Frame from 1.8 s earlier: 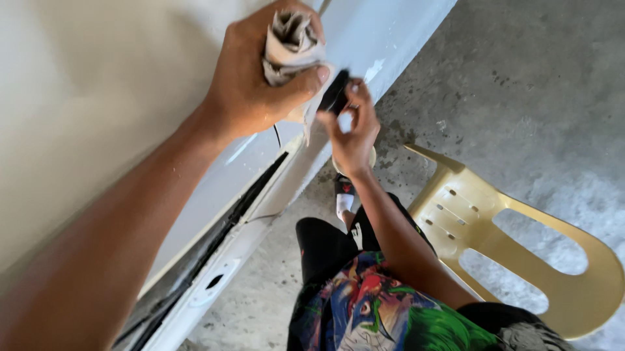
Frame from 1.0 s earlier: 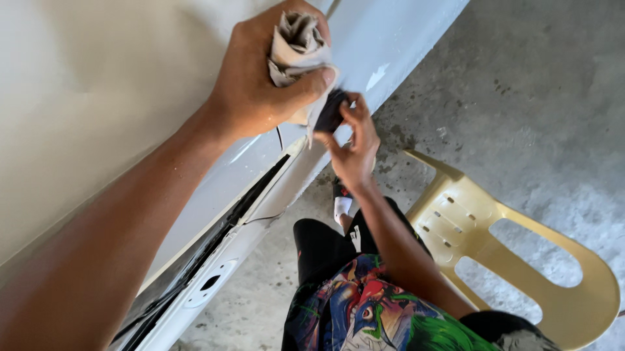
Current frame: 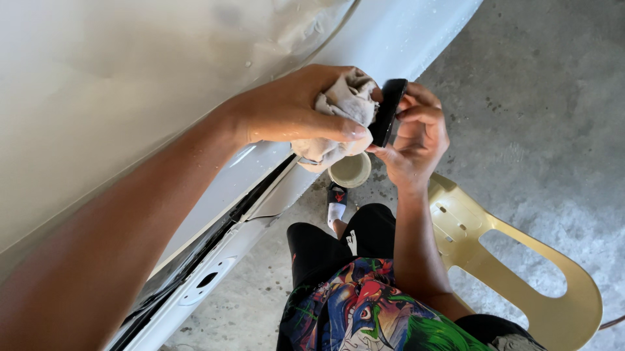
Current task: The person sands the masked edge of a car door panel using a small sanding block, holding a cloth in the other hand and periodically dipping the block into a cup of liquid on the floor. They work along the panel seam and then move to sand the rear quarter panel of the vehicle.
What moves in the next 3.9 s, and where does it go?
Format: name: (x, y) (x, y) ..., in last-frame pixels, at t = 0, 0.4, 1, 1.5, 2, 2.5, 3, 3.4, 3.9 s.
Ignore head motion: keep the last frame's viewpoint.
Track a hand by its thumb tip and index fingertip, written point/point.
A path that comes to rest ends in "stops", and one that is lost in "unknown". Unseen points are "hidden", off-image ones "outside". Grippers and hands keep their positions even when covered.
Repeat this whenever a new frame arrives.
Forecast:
black sanding block: (388, 112) (383, 108) (383, 111) (381, 115) (380, 111) (343, 96) (321, 120) (318, 119) (313, 124)
crumpled off-white cloth: (337, 117) (335, 119) (335, 118) (335, 129) (335, 128) (309, 55) (312, 59) (311, 60) (313, 65)
left hand: (358, 137)/(376, 109) (355, 138)/(361, 119) (355, 137)/(353, 116) (348, 152)/(358, 131) (349, 150)/(363, 123) (335, 46)/(326, 39) (338, 51)/(326, 40) (339, 53)/(329, 31) (341, 56)/(330, 47)
right hand: (367, 146)/(398, 117) (370, 147)/(401, 113) (372, 145)/(406, 112) (357, 150)/(386, 119) (360, 143)/(383, 112) (318, 123)/(341, 105) (306, 136)/(327, 122) (301, 138)/(322, 123) (297, 141)/(318, 124)

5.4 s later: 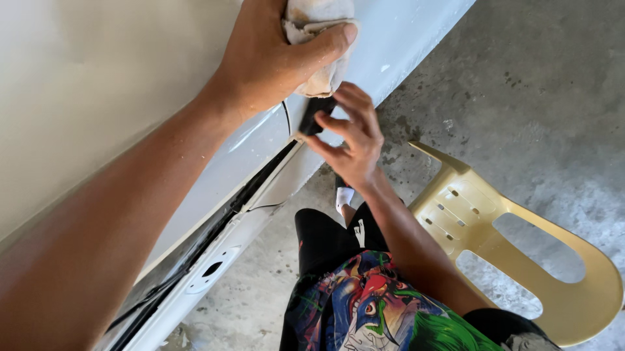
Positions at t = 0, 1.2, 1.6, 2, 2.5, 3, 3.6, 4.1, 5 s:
black sanding block: (316, 114) (327, 115) (302, 131) (305, 127) (290, 135) (314, 116) (311, 110) (275, 130) (271, 135)
crumpled off-white cloth: (318, 45) (278, 82) (272, 87) (262, 81) (305, 61) (296, 49) (286, 53) stops
left hand: (348, 35)/(338, 23) (250, 54)/(249, 54) (214, 57)/(214, 57) (207, 57)/(205, 56) (313, 53)/(308, 41) (316, 63)/(319, 3) (305, 65)/(312, 4) (303, 65)/(306, 1) (304, 68)/(305, 4)
right hand: (306, 128)/(323, 113) (288, 144)/(312, 127) (288, 150)/(311, 133) (284, 148)/(311, 134) (282, 144)/(307, 131) (279, 135)/(305, 125) (269, 134)/(294, 124) (253, 145)/(281, 129) (262, 142)/(286, 127)

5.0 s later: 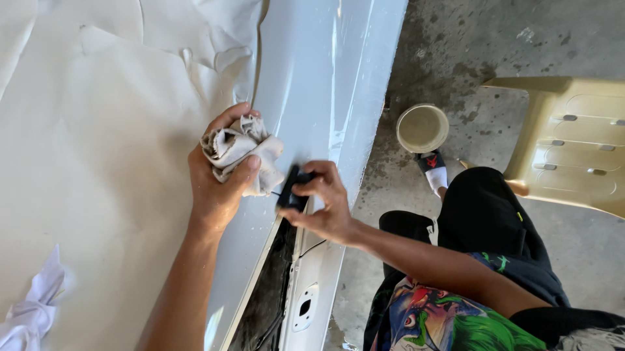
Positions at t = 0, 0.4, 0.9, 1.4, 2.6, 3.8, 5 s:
black sanding block: (295, 189) (293, 199) (303, 176) (325, 152) (348, 129) (333, 141) (356, 137)
crumpled off-white cloth: (243, 153) (243, 154) (242, 154) (244, 153) (246, 157) (292, 183) (306, 195)
left hand: (259, 156)/(243, 110) (256, 157)/(241, 110) (257, 157)/(242, 109) (261, 156)/(246, 108) (260, 164)/(256, 110) (302, 191)/(315, 157) (319, 212)/(335, 140)
right hand: (290, 198)/(304, 176) (288, 209)/(301, 186) (293, 198)/(305, 174) (300, 187)/(312, 166) (334, 156)/(342, 138) (349, 164)/(360, 128) (364, 177)/(368, 124)

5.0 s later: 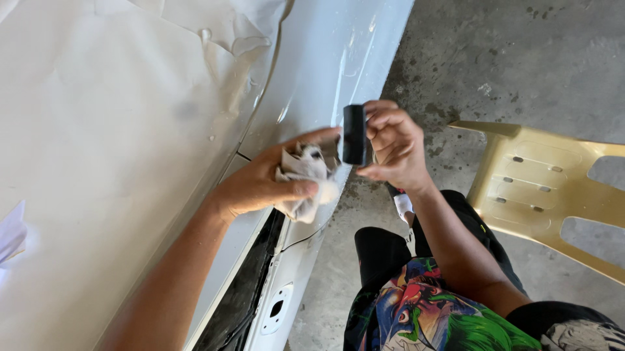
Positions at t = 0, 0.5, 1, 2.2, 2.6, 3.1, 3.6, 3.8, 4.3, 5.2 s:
black sanding block: (354, 136) (338, 150) (318, 166) (316, 152) (353, 131) (334, 128) (335, 141) (340, 134) (337, 123) (342, 120)
crumpled off-white cloth: (305, 181) (307, 192) (288, 213) (292, 209) (271, 173) (299, 197) (296, 206) (298, 205) (302, 207) (288, 202)
left hand: (318, 196)/(336, 136) (316, 198)/(332, 151) (320, 170)/(324, 167) (334, 176)/(328, 153) (279, 120)/(285, 125) (333, 163)/(332, 115) (336, 174)/(331, 120) (336, 172)/(328, 111) (344, 182)/(326, 103) (315, 150)/(300, 90)
right hand: (356, 174)/(367, 125) (341, 185)/(346, 135) (331, 199)/(325, 147) (323, 179)/(325, 132) (365, 139)/(354, 107) (344, 148)/(344, 112) (349, 144)/(339, 121) (357, 139)/(343, 109) (347, 134)/(346, 102) (340, 130)/(337, 98)

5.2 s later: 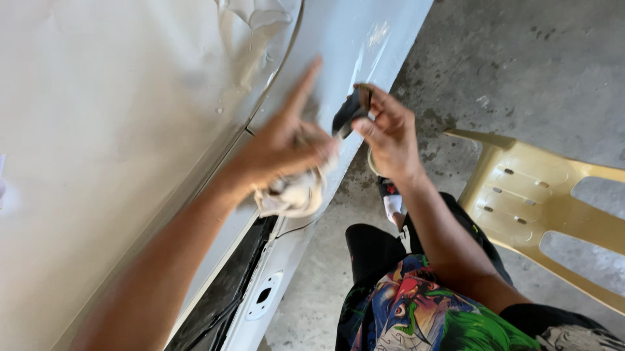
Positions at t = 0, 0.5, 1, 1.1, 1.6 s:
black sanding block: (352, 111) (335, 101) (327, 103) (311, 126) (304, 131)
crumpled off-white cloth: (291, 188) (278, 116) (255, 103) (254, 102) (254, 119)
left hand: (327, 137)/(315, 75) (289, 149)/(289, 104) (270, 94)/(267, 73) (268, 94)/(263, 72) (278, 122)/(283, 96)
right hand: (349, 121)/(349, 88) (328, 112)/(340, 81) (314, 124)/(326, 93) (302, 141)/(312, 109) (292, 140)/(300, 106)

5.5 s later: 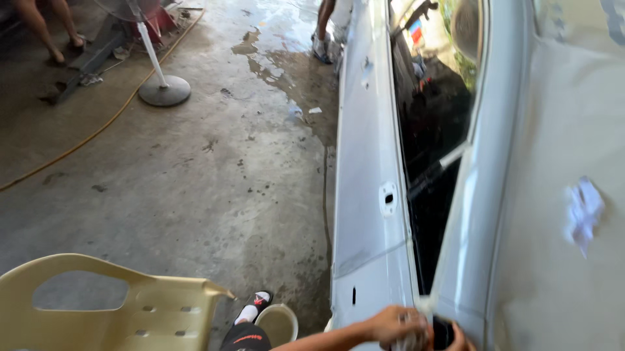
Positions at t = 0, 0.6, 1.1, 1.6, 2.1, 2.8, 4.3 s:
black sanding block: (442, 332) (442, 338) (442, 329) (439, 330) (448, 343) outside outside
crumpled off-white cloth: (406, 333) outside outside outside outside outside outside
left hand: (423, 319)/(423, 325) (448, 330)/(443, 343) (459, 343)/(432, 335) (455, 345)/(426, 328) outside/(442, 328) outside/(442, 350) outside
right hand: (434, 322)/(458, 319) (445, 342)/(451, 329) outside outside outside outside outside

